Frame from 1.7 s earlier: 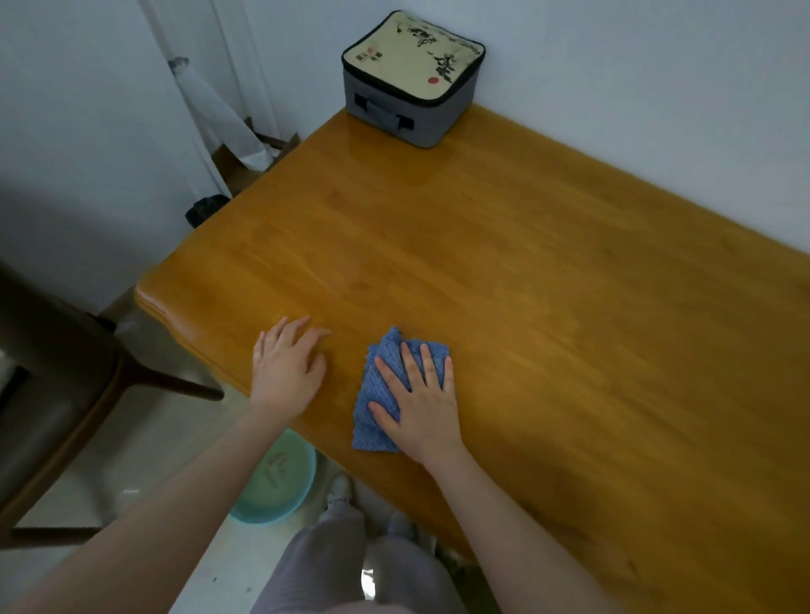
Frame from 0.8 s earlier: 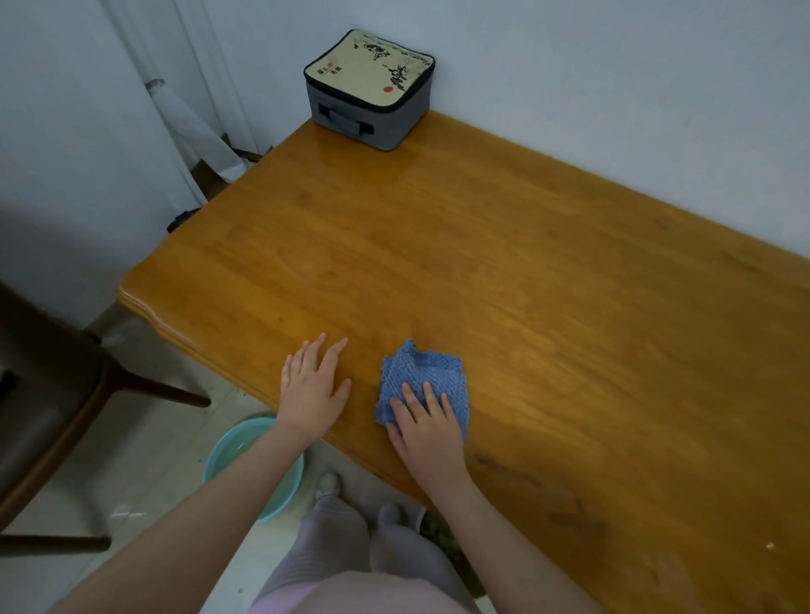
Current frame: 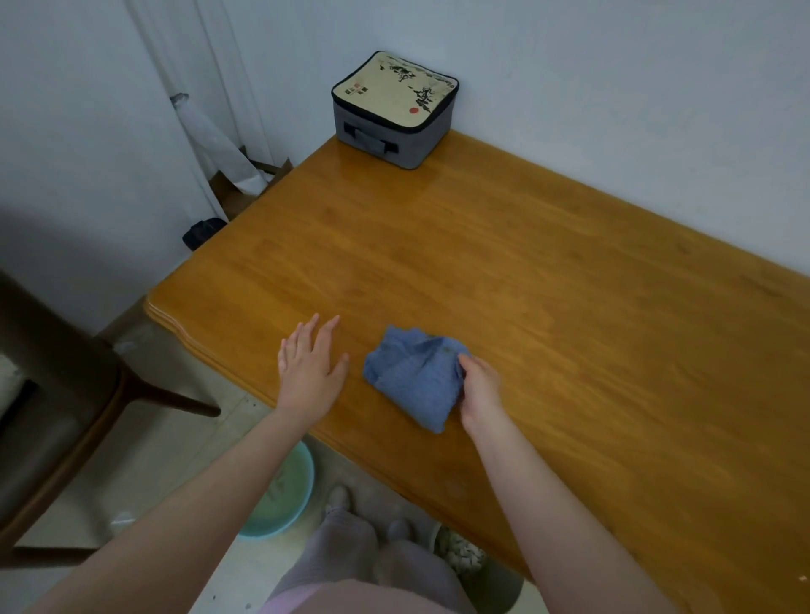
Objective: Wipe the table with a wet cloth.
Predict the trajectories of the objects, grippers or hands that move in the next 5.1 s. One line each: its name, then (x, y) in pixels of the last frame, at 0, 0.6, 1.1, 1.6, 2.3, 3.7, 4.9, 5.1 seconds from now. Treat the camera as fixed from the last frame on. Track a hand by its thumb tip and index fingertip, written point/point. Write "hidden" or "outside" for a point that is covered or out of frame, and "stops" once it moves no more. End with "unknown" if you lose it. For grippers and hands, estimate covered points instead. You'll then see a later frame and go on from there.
blue cloth: (416, 375) (428, 372) (415, 312) (425, 231) (492, 236) (439, 430) (579, 514) (566, 483)
left hand: (343, 350)/(332, 314) (356, 344)/(353, 308) (357, 283)/(354, 252) (372, 244)/(368, 218) (386, 244)/(379, 216) (368, 398)/(363, 356) (477, 503)/(460, 460) (466, 470)/(449, 429)
right hand: (455, 355)/(443, 356) (386, 377)/(400, 347) (377, 316)/(386, 292) (393, 227)/(401, 212) (464, 224)/(491, 212) (400, 431)/(408, 397) (530, 518)/(533, 471) (521, 488)/(524, 444)

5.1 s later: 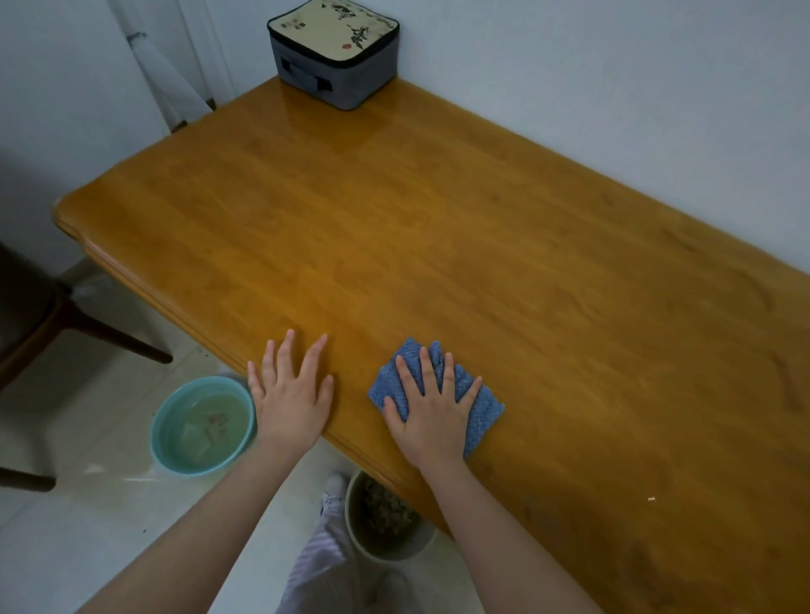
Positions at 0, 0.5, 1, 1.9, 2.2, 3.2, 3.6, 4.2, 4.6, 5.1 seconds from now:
blue cloth: (435, 398) (436, 291) (449, 219) (377, 319) (369, 369) (509, 484) (503, 426) (498, 297) (517, 252) (499, 218)
left hand: (329, 372)/(319, 333) (336, 277)/(326, 244) (323, 231)/(313, 198) (305, 304)/(292, 268) (309, 338)/(295, 301) (409, 413)/(393, 367) (418, 364)/(405, 325) (413, 265)/(407, 233) (415, 233)/(412, 202) (399, 238)/(400, 204)
right hand: (387, 397)/(403, 361) (393, 283)/(410, 262) (414, 207)/(433, 190) (334, 326)/(340, 298) (321, 385)/(323, 349) (452, 489)/(467, 443) (449, 424)/(467, 387) (459, 283)/(480, 263) (495, 227)/(507, 220) (473, 204)/(475, 193)

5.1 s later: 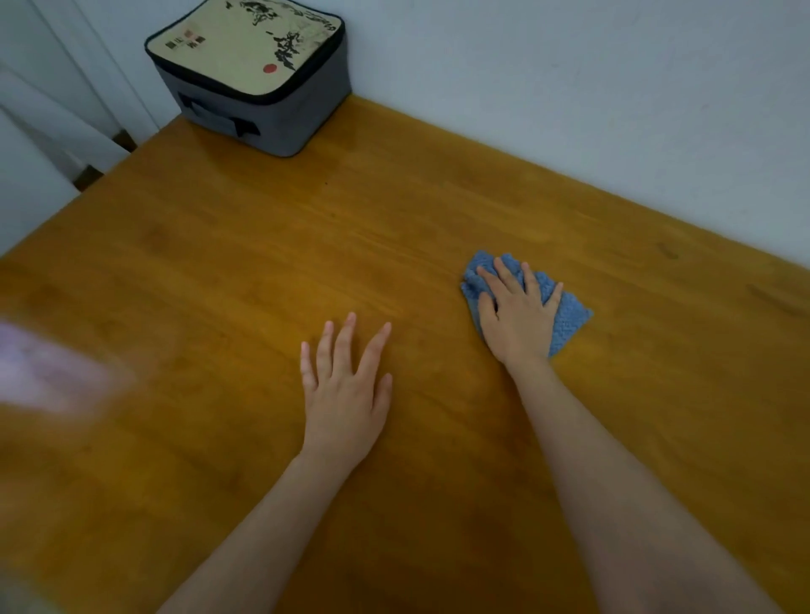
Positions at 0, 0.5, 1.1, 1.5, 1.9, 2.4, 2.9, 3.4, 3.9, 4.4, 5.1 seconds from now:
blue cloth: (524, 306) (471, 402) outside outside outside outside outside outside outside outside outside
left hand: (386, 373)/(381, 321) (365, 452)/(353, 396) outside/(369, 602) outside outside outside outside outside outside outside outside
right hand: (485, 290)/(483, 267) (425, 401)/(417, 362) outside outside outside outside outside outside/(632, 588) outside outside outside

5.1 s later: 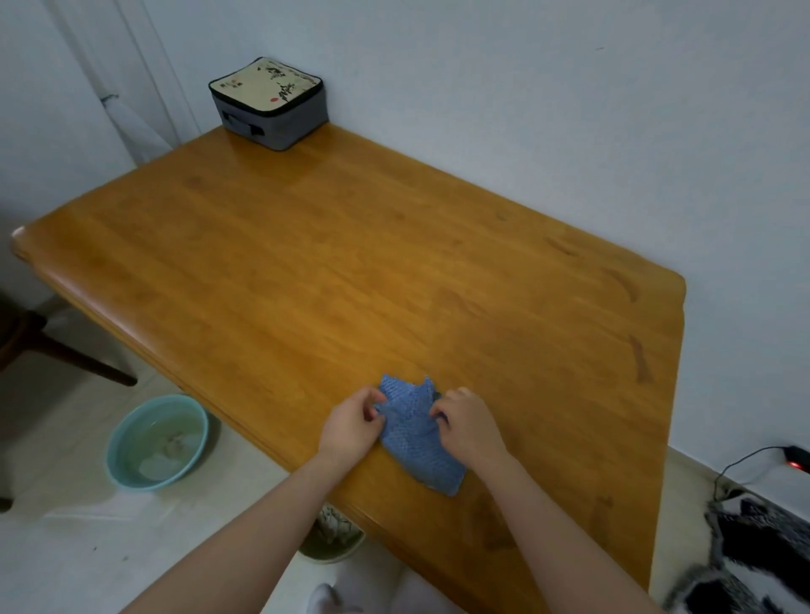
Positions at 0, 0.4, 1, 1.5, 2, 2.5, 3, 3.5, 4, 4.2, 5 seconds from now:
blue cloth: (420, 433) (430, 432) (424, 442) (389, 362) (380, 331) (379, 249) (371, 379) (368, 426) (376, 394) (378, 395) (353, 391)
left hand: (384, 414)/(386, 401) (380, 417)/(385, 403) (382, 429)/(399, 382) (352, 333)/(371, 312) (315, 324)/(319, 323) (268, 194)/(281, 192) (265, 403)/(281, 398) (274, 449)/(287, 449) (312, 345)/(321, 334) (325, 365)/(326, 340) (346, 409)/(340, 376)
right hand: (440, 414)/(430, 415) (460, 470)/(465, 479) (420, 403)/(404, 395) (433, 314)/(428, 320) (415, 254)/(413, 256) (481, 182)/(467, 179) (458, 412)/(450, 404) (447, 464)/(441, 453) (455, 362)/(452, 359) (453, 365)/(466, 358) (395, 376)/(399, 377)

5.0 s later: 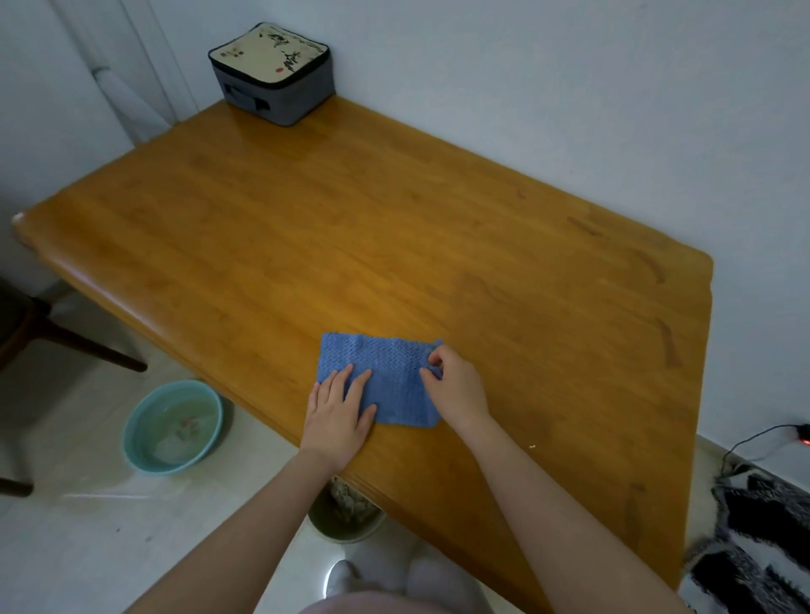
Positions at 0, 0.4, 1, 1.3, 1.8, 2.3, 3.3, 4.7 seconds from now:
blue cloth: (381, 381) (362, 376) (359, 371) (369, 390) (423, 449) (502, 514) (550, 464) (577, 542)
left hand: (374, 400)/(365, 365) (338, 410)/(329, 369) (307, 396)/(292, 361) (312, 406)/(298, 371) (357, 434)/(349, 403) (444, 502)/(421, 469) (494, 452)/(471, 417) (541, 487)/(520, 442)
right hand: (424, 365)/(428, 366) (355, 348)/(347, 332) (326, 365)/(331, 338) (334, 390)/(343, 357) (385, 451)/(390, 410) (467, 531)/(458, 478) (515, 468)/(514, 427) (536, 547)/(534, 492)

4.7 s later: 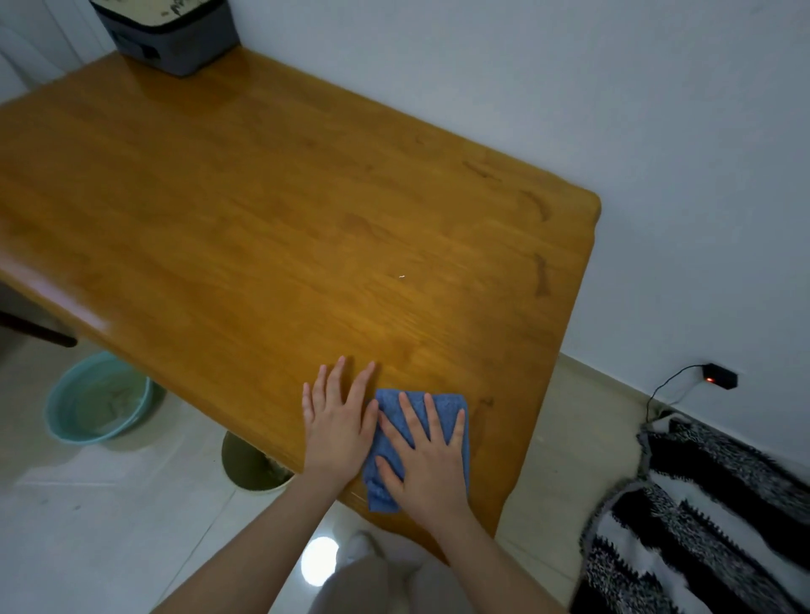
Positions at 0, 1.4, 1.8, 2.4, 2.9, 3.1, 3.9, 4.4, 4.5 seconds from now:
blue cloth: (418, 451) (510, 295) (504, 273) (443, 332) (433, 409) (459, 378) (525, 251) (543, 224) (541, 221)
left hand: (373, 397)/(368, 362) (445, 310)/(438, 283) (437, 315)/(419, 288) (387, 372)/(360, 350) (402, 380)/(363, 360) (423, 363)/(387, 344) (496, 267)/(461, 263) (508, 245)/(477, 238) (505, 242)/(476, 234)
right hand: (377, 457)/(383, 409) (484, 290)/(493, 265) (479, 272)/(483, 245) (415, 343)/(408, 312) (410, 440)/(386, 403) (436, 401)/(414, 368) (511, 267)/(490, 245) (526, 232)/(519, 211) (524, 228)/(517, 207)

